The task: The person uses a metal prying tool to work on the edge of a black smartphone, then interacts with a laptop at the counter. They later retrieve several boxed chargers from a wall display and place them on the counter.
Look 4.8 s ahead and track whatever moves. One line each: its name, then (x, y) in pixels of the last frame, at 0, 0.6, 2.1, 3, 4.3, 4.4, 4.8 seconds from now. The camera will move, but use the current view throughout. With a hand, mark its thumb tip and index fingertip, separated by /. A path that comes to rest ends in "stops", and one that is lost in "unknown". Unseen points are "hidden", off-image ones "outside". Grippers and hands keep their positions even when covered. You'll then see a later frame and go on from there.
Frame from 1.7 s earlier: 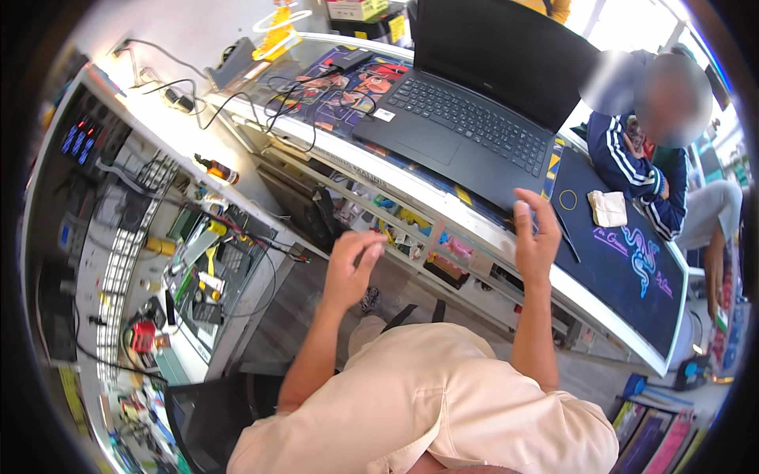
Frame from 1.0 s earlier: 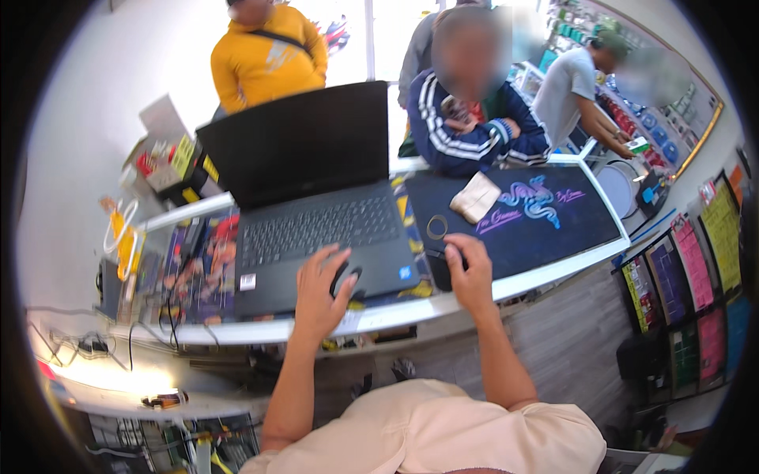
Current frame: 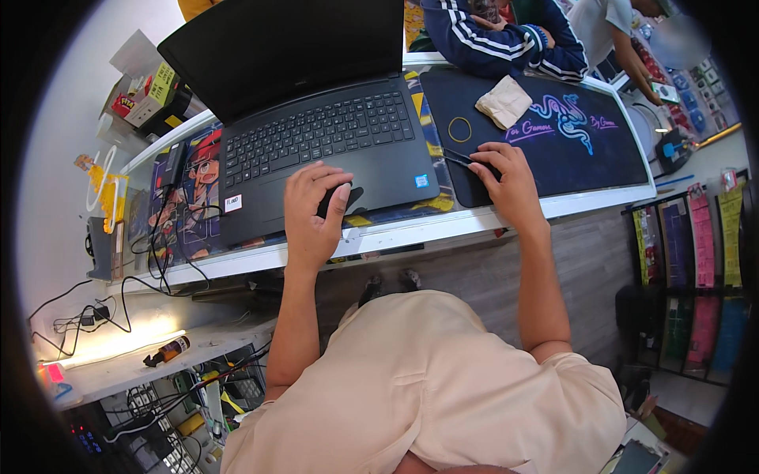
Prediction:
left hand: (347, 189)/(347, 179) (349, 193)/(353, 186) (333, 184)/(334, 173) (339, 183)/(340, 175) (323, 187)/(327, 180) (322, 185)/(326, 180) (305, 181)/(311, 168)
right hand: (475, 168)/(477, 157) (472, 174)/(473, 161) (463, 171)/(464, 166) (474, 152)/(472, 146) (440, 140)/(438, 133) stops

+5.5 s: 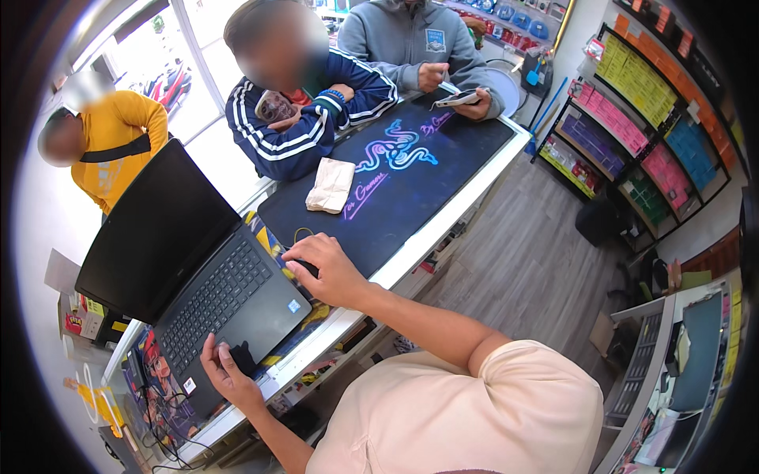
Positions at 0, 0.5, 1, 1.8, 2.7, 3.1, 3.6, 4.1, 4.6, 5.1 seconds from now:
left hand: (220, 350)/(216, 336) (233, 351)/(245, 358) (232, 347)/(236, 345) (229, 348)/(225, 338) (226, 349)/(220, 338) (224, 348)/(215, 336) (228, 350)/(242, 354) (221, 358)/(231, 356) (215, 357)/(212, 344) (209, 357)/(201, 342)
right hand: (294, 268)/(290, 260) (297, 267)/(304, 275) (296, 272)/(305, 280) (295, 263)/(287, 258) (302, 263)/(283, 256) (295, 273)/(282, 267) (292, 278)/(292, 279) stops

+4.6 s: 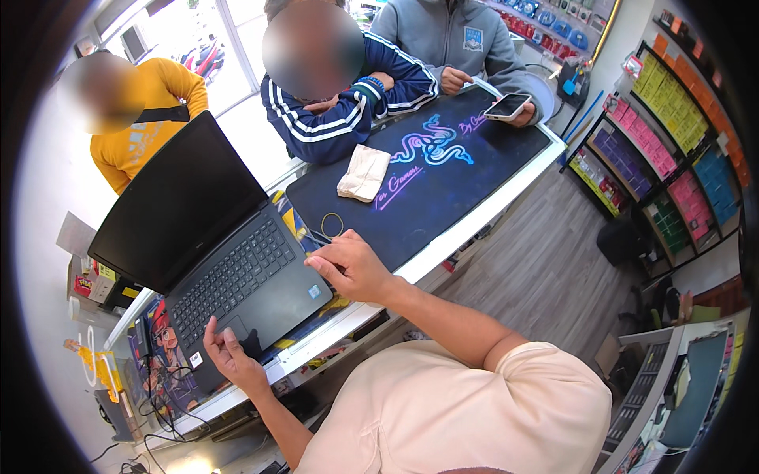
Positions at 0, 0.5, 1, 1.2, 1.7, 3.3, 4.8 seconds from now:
smartphone in pink case: (508, 107) (508, 107) (508, 107) (508, 107) (508, 107) (487, 123) (496, 131)
right hand: (312, 266)/(315, 267) (312, 269)/(314, 270) (312, 271)/(317, 270) (312, 271)/(318, 271) (394, 184)/(382, 190) (480, 130)/(482, 117) (532, 130)/(481, 114)

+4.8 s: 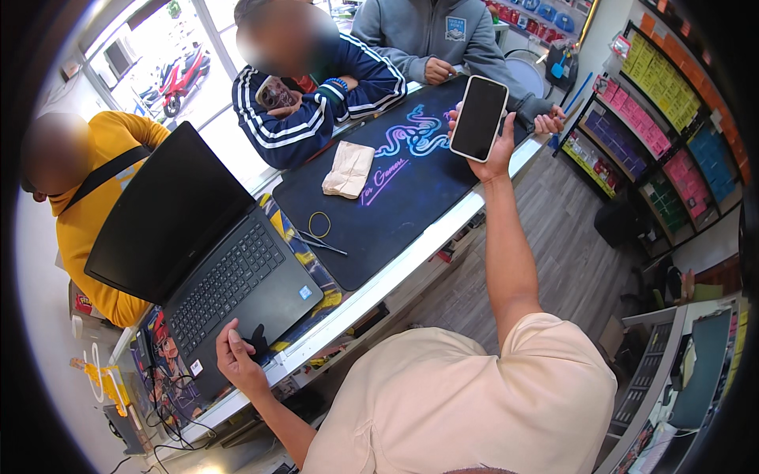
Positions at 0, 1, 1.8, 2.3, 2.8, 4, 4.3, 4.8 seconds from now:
smartphone in pink case: (479, 118) (478, 121) (478, 125) (483, 129) (481, 127) (482, 128) (475, 130) (437, 138)
left hand: (231, 333)/(234, 321) (231, 332)/(235, 321) (232, 331)/(236, 319) (232, 332)/(235, 320) (233, 332)/(236, 321) (249, 327)/(252, 317) (237, 329)/(241, 319) (235, 332)/(239, 322)
right hand: (517, 115)/(463, 102) (462, 119)/(491, 106) (472, 116)/(502, 105) (509, 120)/(480, 110) (504, 118)/(474, 106) (503, 112)/(483, 104) (497, 114)/(472, 107) (453, 125)/(456, 122)

